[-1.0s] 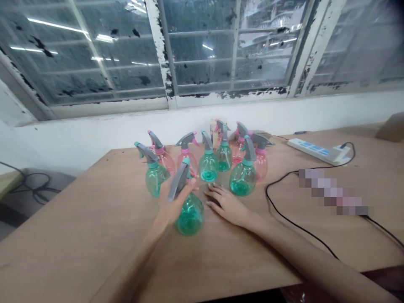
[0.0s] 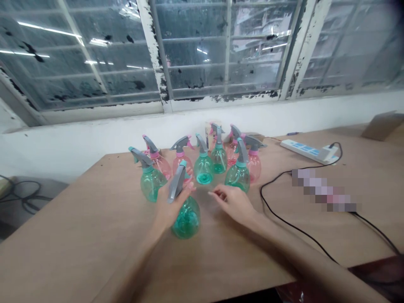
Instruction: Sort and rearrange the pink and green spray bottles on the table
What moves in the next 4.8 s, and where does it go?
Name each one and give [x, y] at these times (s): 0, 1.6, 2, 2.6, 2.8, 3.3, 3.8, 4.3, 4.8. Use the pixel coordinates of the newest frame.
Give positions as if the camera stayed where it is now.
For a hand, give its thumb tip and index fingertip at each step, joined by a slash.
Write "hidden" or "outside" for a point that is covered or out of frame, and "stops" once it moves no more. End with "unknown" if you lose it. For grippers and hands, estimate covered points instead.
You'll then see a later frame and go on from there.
green spray bottle: [185, 213] [75, 228] [81, 223] stops
green spray bottle: [237, 174] [116, 223] [124, 213] stops
green spray bottle: [152, 180] [152, 180] [152, 180] [152, 180] [152, 180] [162, 180] [195, 202] [196, 204] [177, 200]
green spray bottle: [204, 166] [204, 166] [204, 166] [204, 166] [202, 168] [206, 174] [221, 189] [226, 191] [251, 189]
left hand: [192, 184]/[191, 178] [86, 217]/[77, 212] unknown
right hand: [213, 194]/[213, 196] [99, 253]/[127, 203] [114, 232]/[142, 191] [203, 159]/[215, 155] [197, 161]/[210, 152] [200, 166]/[208, 163] [214, 180]/[218, 162] [220, 173]/[214, 160] [246, 172]/[241, 171]

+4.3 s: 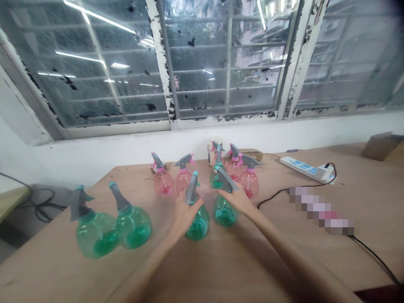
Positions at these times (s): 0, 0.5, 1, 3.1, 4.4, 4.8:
green spray bottle: [197, 218] [180, 213] [181, 212] hidden [183, 207] [183, 207]
green spray bottle: [225, 207] [248, 206] hidden [236, 201] stops
left hand: [200, 196]/[199, 191] [184, 193]/[179, 188] [185, 193]/[181, 201] unknown
right hand: [220, 189]/[215, 177] [243, 189]/[239, 188] unknown

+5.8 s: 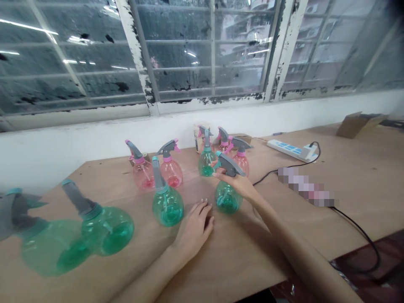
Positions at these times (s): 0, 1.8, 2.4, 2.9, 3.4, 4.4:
green spray bottle: [167, 201] [167, 201] [167, 201] [168, 203] [192, 199] [195, 200]
green spray bottle: [228, 193] [227, 200] [141, 280] [125, 255] [124, 245] [124, 245]
left hand: [211, 218]/[213, 208] [218, 224]/[207, 199] [156, 291]/[129, 254] [128, 277]/[108, 250] [153, 286]/[140, 271] [201, 176]/[198, 164]
right hand: [216, 174]/[212, 167] [214, 178]/[217, 177] [170, 241]/[177, 193] [155, 220]/[169, 183] [186, 214]/[190, 187] [204, 205]/[203, 186]

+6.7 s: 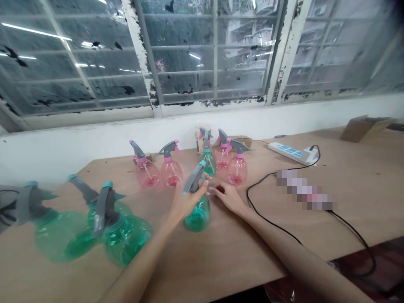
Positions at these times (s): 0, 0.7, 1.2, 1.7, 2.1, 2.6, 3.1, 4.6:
right hand: [211, 188]/[215, 193] [212, 189]/[215, 193] [211, 190]/[214, 194] [211, 192]/[213, 194] [208, 200]/[207, 189] stops

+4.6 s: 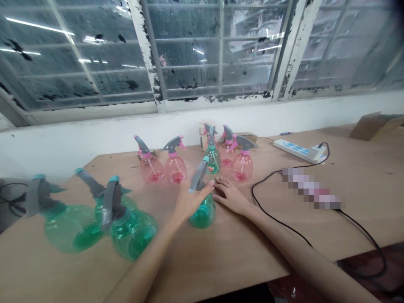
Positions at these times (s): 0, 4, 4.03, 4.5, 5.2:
green spray bottle: [201, 207] [140, 189] stops
green spray bottle: [212, 156] [206, 154] [206, 155] [206, 159] [210, 193]
left hand: [213, 182]/[212, 169] [120, 268]/[112, 248] [120, 268]/[112, 248] [173, 247]/[174, 230] [219, 208]/[206, 185]
right hand: [211, 197]/[212, 186] [201, 160]/[212, 151] [201, 158]/[214, 149] [202, 154]/[212, 148] [200, 179]/[203, 160]

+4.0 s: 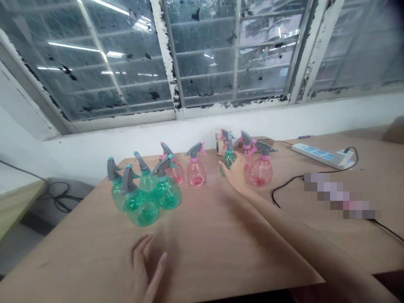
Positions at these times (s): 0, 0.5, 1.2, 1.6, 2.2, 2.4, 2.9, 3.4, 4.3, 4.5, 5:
green spray bottle: [229, 158] [227, 162] [234, 196] [238, 197] [239, 199] [239, 199] stops
left hand: [158, 257]/[149, 239] [201, 242]/[200, 228] [241, 209]/[227, 187] [222, 197]/[218, 186] [206, 184]/[207, 187] [207, 185]/[208, 191] [209, 187]/[210, 190] [217, 197]/[214, 191] [216, 194]/[214, 192] [217, 197]/[214, 191] [217, 198]/[215, 191]
right hand: [221, 161]/[233, 152] [221, 157]/[231, 151] [224, 181]/[226, 163] [232, 181]/[225, 166] [232, 179]/[230, 175] [233, 177]/[232, 175] [231, 180]/[230, 168] [231, 180]/[230, 170] [232, 180]/[232, 169] [232, 180]/[232, 170] [232, 180]/[232, 175]

